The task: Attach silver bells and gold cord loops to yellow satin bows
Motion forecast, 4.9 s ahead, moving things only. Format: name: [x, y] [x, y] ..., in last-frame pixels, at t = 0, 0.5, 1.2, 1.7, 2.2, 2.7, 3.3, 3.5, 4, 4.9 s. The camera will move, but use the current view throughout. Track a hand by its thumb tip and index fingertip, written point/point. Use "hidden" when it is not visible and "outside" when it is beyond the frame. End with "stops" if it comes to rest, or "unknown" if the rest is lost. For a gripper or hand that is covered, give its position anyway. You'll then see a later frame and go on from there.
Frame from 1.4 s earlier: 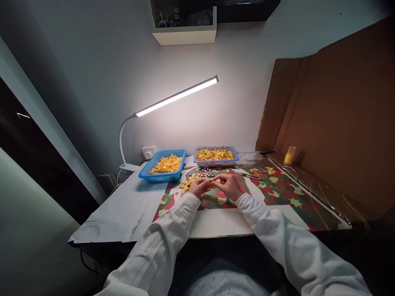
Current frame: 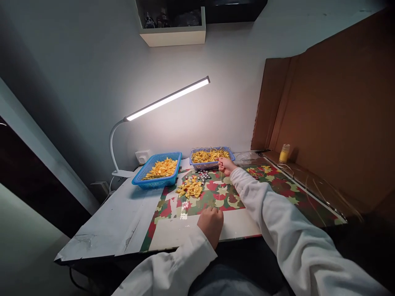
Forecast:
thin metal needle: hidden hidden hidden hidden [170, 161] [205, 167] [207, 174] [208, 173] [212, 178] [210, 178]
left hand: [216, 219]/[222, 224] [224, 221]/[225, 228] [186, 181]/[185, 179] unknown

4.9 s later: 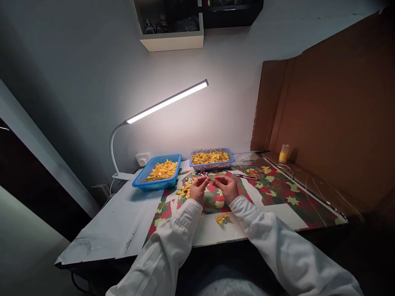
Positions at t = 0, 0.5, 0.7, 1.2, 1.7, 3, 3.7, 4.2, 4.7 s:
left hand: [206, 176]/[206, 174] [211, 179]/[210, 178] [214, 183]/[213, 181] [213, 183]/[213, 182] [212, 182]/[211, 182] [216, 184]/[213, 189] stops
right hand: [213, 180]/[214, 179] [214, 177]/[216, 179] [214, 179]/[216, 180] [214, 182]/[215, 180] [215, 181]/[216, 180] [214, 179]/[214, 182] [213, 181]/[216, 187] [212, 183]/[212, 180] unknown

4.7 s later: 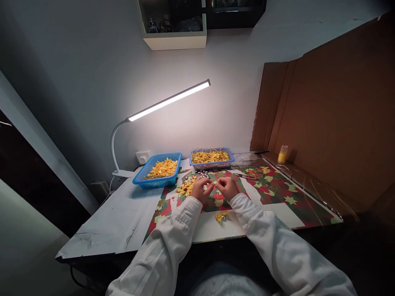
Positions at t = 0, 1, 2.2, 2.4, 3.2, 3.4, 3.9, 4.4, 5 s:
yellow satin bow with silver bell: [221, 216] [222, 212] [217, 192] [217, 191] [214, 193] [214, 193] [215, 190] [213, 188] [218, 188]
thin gold cord: [215, 185] [220, 201] [221, 190] [221, 188] [216, 189] [216, 190] [217, 186] [222, 184] [230, 182]
thin metal needle: [215, 183] [219, 200] [220, 188] [220, 186] [215, 188] [215, 189] [216, 185] [227, 177] [240, 164]
left hand: [213, 185]/[213, 187] [221, 212]/[217, 198] [216, 189]/[217, 189] [217, 190]/[217, 190] [216, 192]/[215, 191] [217, 193]/[216, 192] [216, 190]/[216, 190] [214, 187]/[213, 187] [216, 195]/[219, 196]

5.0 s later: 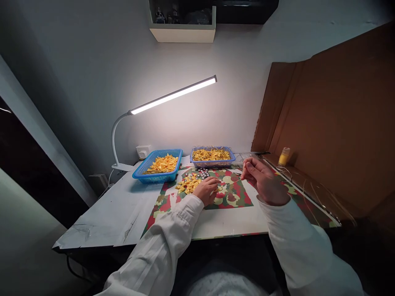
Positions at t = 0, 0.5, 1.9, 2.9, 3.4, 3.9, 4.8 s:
yellow satin bow with silver bell: [219, 186] [219, 188] hidden [211, 180] [214, 182] [207, 174] [224, 186]
thin gold cord: [232, 181] [229, 181] [221, 195] [215, 184] [216, 182] [229, 174] [222, 183]
right hand: [245, 162]/[246, 168] [241, 156]/[244, 163] [239, 189]/[242, 196] [217, 177]/[214, 177] [216, 178]/[214, 178] [249, 165]/[251, 166] [218, 176]/[216, 177]

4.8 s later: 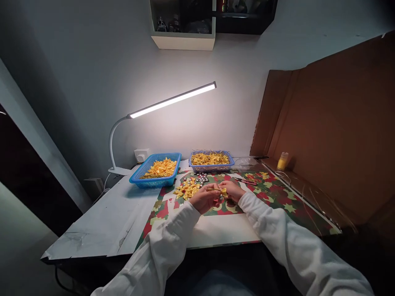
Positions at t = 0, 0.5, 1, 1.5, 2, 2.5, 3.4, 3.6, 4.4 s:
yellow satin bow with silver bell: [223, 191] [217, 183] [215, 186] [216, 188] [217, 188] [217, 189] [216, 193] stops
thin gold cord: [221, 188] [222, 181] [220, 185] [220, 188] [221, 189] [221, 189] [221, 191] [220, 192] [213, 190]
left hand: [221, 192]/[216, 193] [216, 184]/[209, 188] [214, 184]/[208, 188] [215, 187]/[208, 191] [215, 188]/[209, 191] [216, 188]/[209, 192] [215, 191]/[210, 191] stops
right hand: [216, 181]/[215, 182] [222, 174]/[220, 175] [220, 187]/[218, 186] [222, 191]/[225, 198] [223, 192]/[226, 199] [223, 192]/[226, 200] [223, 194]/[225, 201] [223, 195]/[226, 203] [221, 197]/[226, 204]

